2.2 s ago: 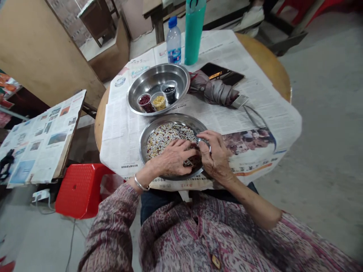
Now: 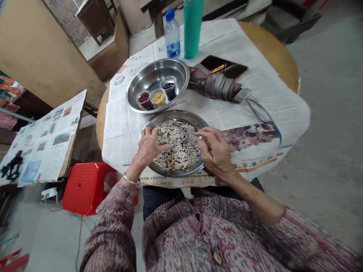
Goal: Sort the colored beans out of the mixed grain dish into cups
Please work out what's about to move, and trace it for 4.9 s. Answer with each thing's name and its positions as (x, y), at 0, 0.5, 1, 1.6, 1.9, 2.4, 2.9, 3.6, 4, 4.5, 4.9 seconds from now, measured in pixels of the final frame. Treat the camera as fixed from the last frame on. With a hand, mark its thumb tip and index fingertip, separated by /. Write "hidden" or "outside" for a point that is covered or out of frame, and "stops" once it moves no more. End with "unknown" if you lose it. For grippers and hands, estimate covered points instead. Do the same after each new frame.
left hand: (169, 145)/(159, 131) (166, 132)/(167, 127) (179, 137)/(181, 137) (178, 154)/(182, 148) (181, 132)/(182, 124) (183, 147)/(188, 145) (184, 135)/(189, 134) (174, 140)/(177, 138) (190, 128)/(181, 121) (172, 149)/(176, 147) (170, 167)/(160, 145)
right hand: (198, 140)/(193, 135) (198, 140)/(193, 135) (198, 140)/(193, 135) (198, 140)/(192, 136) (198, 140)/(192, 136) (198, 141)/(192, 136) (199, 139)/(193, 135) (199, 139)/(192, 135) (205, 138)/(196, 133) (204, 139)/(196, 133) (188, 142)/(185, 137)

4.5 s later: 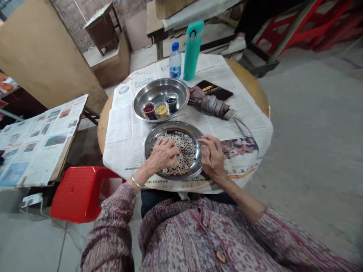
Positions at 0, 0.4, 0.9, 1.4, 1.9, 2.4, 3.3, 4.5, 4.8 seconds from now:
left hand: (174, 155)/(177, 154) (171, 172)/(163, 151) (169, 159)/(170, 151) (166, 148)/(164, 138) (169, 152)/(171, 144) (157, 151)/(160, 152) (153, 151)/(155, 150) stops
right hand: (203, 147)/(196, 142) (189, 149)/(186, 145) (177, 160)/(172, 155) (178, 141)/(177, 137) (176, 148)/(172, 151) (183, 174)/(179, 180) (171, 152)/(165, 151) (174, 169)/(172, 170) (176, 143)/(172, 142)

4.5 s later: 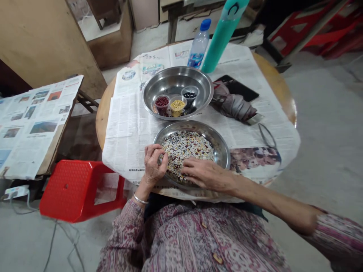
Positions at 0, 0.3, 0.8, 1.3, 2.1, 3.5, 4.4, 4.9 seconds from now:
right hand: (186, 174)/(183, 175) (191, 145)/(185, 142) (185, 169)/(180, 173) (185, 145)/(183, 139) (188, 147)/(183, 149) (187, 94)/(186, 97) (196, 150)/(195, 152) (173, 167)/(171, 168)

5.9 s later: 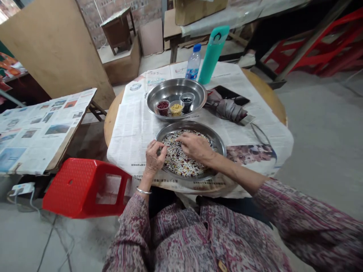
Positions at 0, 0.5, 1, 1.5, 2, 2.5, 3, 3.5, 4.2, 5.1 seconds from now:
left hand: (165, 146)/(165, 151) (165, 146)/(165, 151) (175, 166)/(175, 144) (183, 154)/(186, 146) (191, 165)/(201, 166) (182, 147)/(174, 135) (205, 152)/(209, 147) (184, 156)/(179, 145) (179, 148)/(178, 143) (188, 148)/(190, 146)
right hand: (181, 143)/(175, 144) (182, 155)/(177, 158) (199, 158)/(196, 151) (193, 153)/(186, 153) (205, 152)/(198, 153) (211, 150)/(204, 150) (213, 148)/(206, 147) stops

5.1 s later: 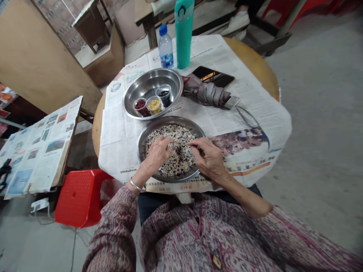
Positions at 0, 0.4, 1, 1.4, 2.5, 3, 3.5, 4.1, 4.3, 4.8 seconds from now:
left hand: (172, 147)/(174, 144) (197, 162)/(195, 145) (178, 158)/(170, 137) (192, 154)/(189, 134) (194, 170)/(201, 153) (179, 155)/(176, 139) (150, 148)/(150, 151) (142, 145)/(147, 144) stops
right hand: (193, 147)/(187, 147) (196, 145)/(189, 142) (194, 144)/(188, 140) (195, 145)/(189, 141) (197, 144)/(189, 141) (196, 144)/(189, 141) (171, 168)/(164, 163) (162, 158)/(150, 146) (168, 149)/(165, 130) (158, 172)/(148, 164)

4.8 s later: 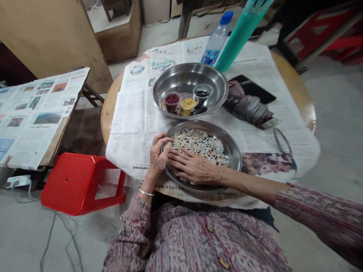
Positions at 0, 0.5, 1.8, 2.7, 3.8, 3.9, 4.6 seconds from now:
right hand: (175, 174)/(166, 163) (189, 140)/(183, 137) (198, 163)/(193, 164) (200, 150)/(194, 150) (201, 141)/(195, 140) (198, 139)/(194, 135) (204, 154)/(199, 156)

